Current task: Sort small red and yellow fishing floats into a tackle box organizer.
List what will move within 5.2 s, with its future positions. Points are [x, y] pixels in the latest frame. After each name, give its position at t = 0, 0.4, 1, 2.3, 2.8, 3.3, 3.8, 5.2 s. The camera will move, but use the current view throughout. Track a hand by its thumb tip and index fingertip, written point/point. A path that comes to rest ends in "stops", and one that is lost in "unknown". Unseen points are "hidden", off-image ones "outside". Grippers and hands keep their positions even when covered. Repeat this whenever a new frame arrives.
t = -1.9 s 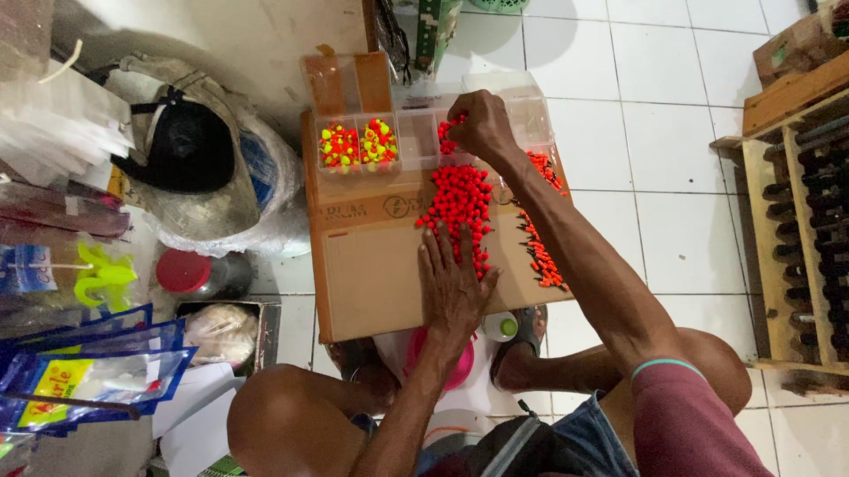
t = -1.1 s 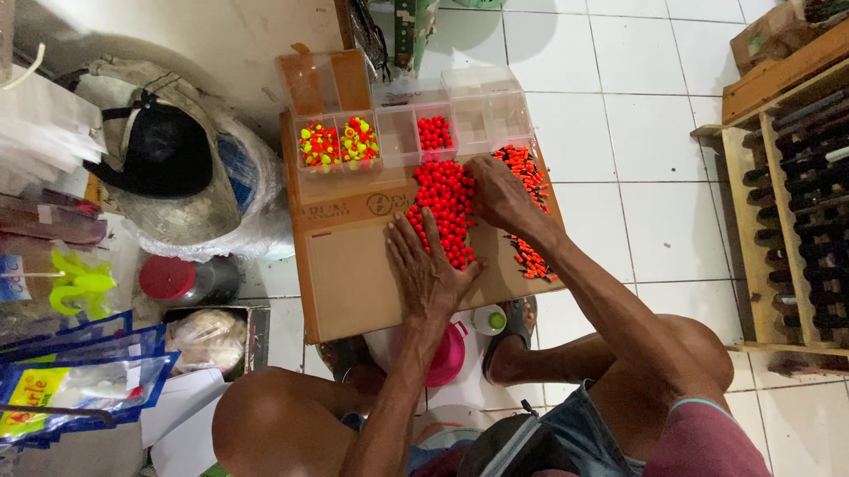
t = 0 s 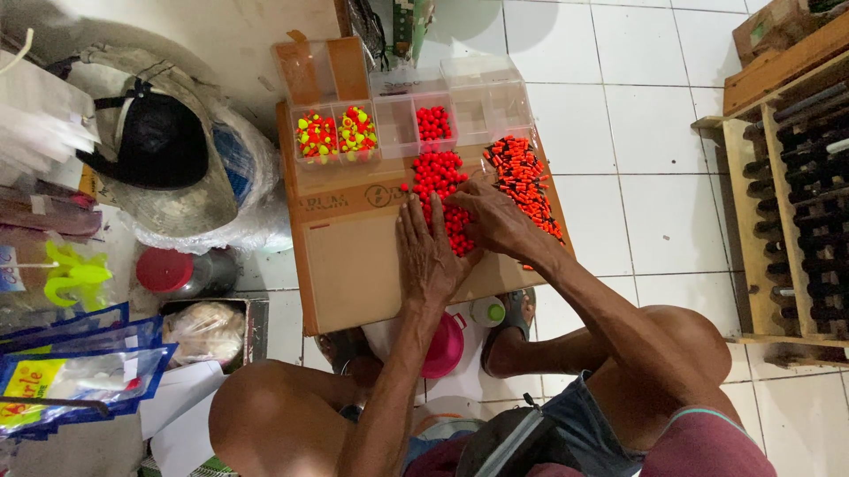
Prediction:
right hand: [472, 228]/[448, 200] [468, 227]/[448, 209] [463, 219]/[452, 208] [439, 110]/[428, 101] [465, 249]/[451, 204] [459, 245]/[443, 212] [456, 241]/[449, 221] [438, 117]/[428, 101]

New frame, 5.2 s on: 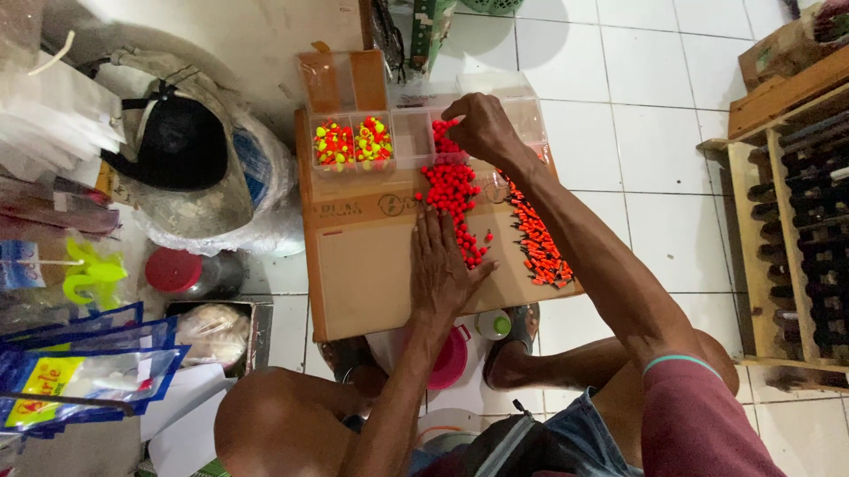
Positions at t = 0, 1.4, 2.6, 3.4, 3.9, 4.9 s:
right hand: [456, 131]/[447, 114] [472, 235]/[455, 216] [458, 138]/[453, 126] [493, 242]/[491, 220] [472, 262]/[464, 215] [465, 246]/[464, 235]

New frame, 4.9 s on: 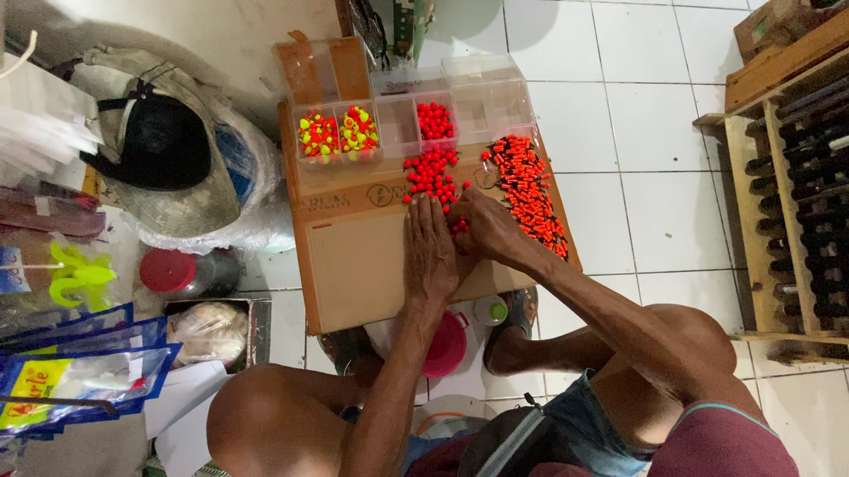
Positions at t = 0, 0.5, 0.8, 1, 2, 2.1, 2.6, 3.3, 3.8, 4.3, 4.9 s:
handful of red fishing floats: hidden [462, 219] [467, 173] [455, 122] hidden hidden hidden hidden hidden hidden hidden
right hand: [455, 234]/[454, 223] [462, 232]/[455, 217] [460, 189]/[457, 181] [451, 134]/[448, 124] [477, 173]/[478, 158] [475, 175]/[475, 157] [466, 176]/[467, 162] [461, 226]/[437, 194] [462, 233]/[442, 211] [457, 225]/[452, 213] [455, 185]/[450, 180]

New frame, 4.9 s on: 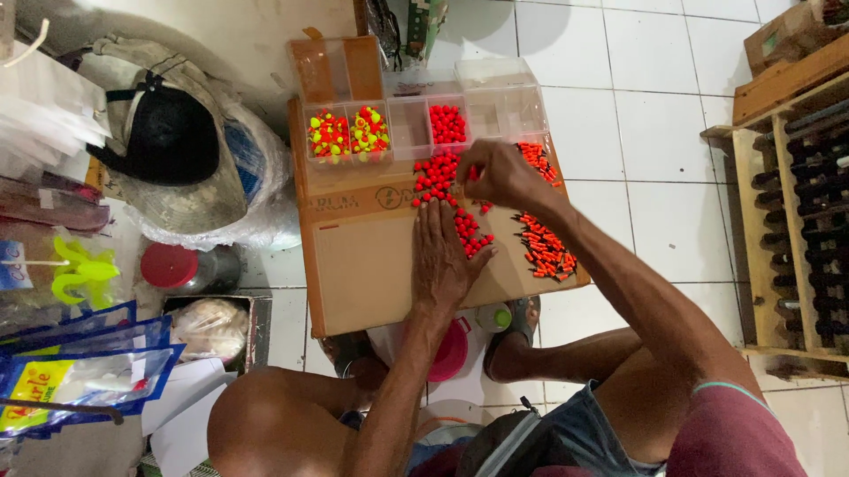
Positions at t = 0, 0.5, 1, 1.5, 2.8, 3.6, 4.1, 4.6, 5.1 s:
pile of red fishing floats: [440, 184] [440, 184] [457, 218] [460, 216] [464, 217] [464, 217] [467, 213] [465, 216] [464, 226]
handful of red fishing floats: hidden hidden hidden hidden [417, 112] [407, 129] stops
right hand: [468, 191]/[463, 185] [452, 135]/[447, 126] [462, 208]/[428, 179] [465, 230]/[441, 201] [413, 125]/[404, 116] [496, 223]/[481, 192] [466, 241]/[466, 197] [460, 238]/[456, 207] [467, 230]/[461, 216]

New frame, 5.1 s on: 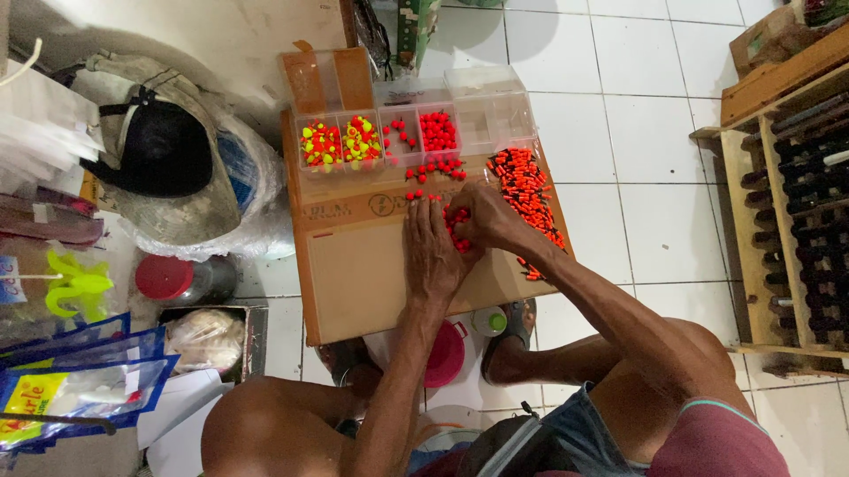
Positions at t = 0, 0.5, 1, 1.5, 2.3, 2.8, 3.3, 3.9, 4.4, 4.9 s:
pile of red fishing floats: [456, 227] [452, 224] [452, 224] [451, 212] [448, 202] [444, 204] [449, 213] [449, 213] [452, 231] [456, 229]
left hand: [483, 246]/[435, 198] [486, 251]/[432, 196] [486, 249]/[426, 193] [485, 232]/[424, 183] [476, 227]/[424, 178] [476, 226]/[424, 179] [475, 228]/[424, 178] [476, 229]/[427, 177] [450, 201]/[423, 172] [465, 213]/[444, 184]
right hand: [460, 230]/[454, 218] [429, 158]/[428, 153] [431, 145]/[437, 149] [460, 185]/[459, 168] [448, 222]/[430, 190] [442, 219]/[430, 199] [452, 198]/[444, 189] [399, 119]/[398, 109] [475, 258]/[493, 220] [445, 263]/[479, 209]

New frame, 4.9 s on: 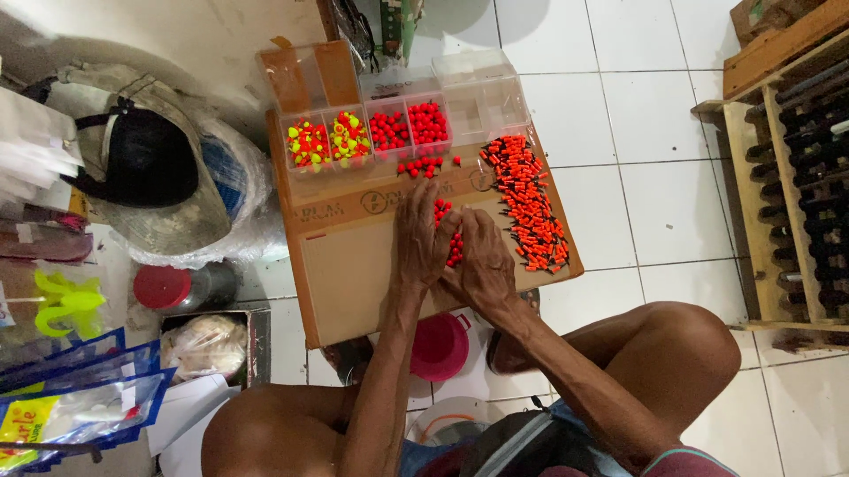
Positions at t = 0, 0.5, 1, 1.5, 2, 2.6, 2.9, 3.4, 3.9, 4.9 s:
pile of red fishing floats: [447, 228] [430, 203] [424, 211] [418, 219] [413, 227] [444, 222] [444, 222] [444, 222] [429, 219] [420, 222]
left hand: [454, 211]/[432, 182] [436, 211]/[420, 173] [431, 204]/[425, 183] [421, 206]/[419, 184] [428, 235]/[387, 194] [471, 256]/[402, 198] [467, 253]/[401, 196] [465, 252]/[403, 195] [414, 222]/[393, 190] [406, 191]/[411, 197]
right hand: [438, 263]/[469, 206] [423, 254]/[425, 210] [429, 241]/[420, 213] [429, 234]/[422, 215] [426, 225]/[423, 216] [366, 91]/[379, 95] [361, 122]/[369, 118] [389, 120]/[380, 113] [451, 203]/[471, 168] [404, 245]/[431, 182]

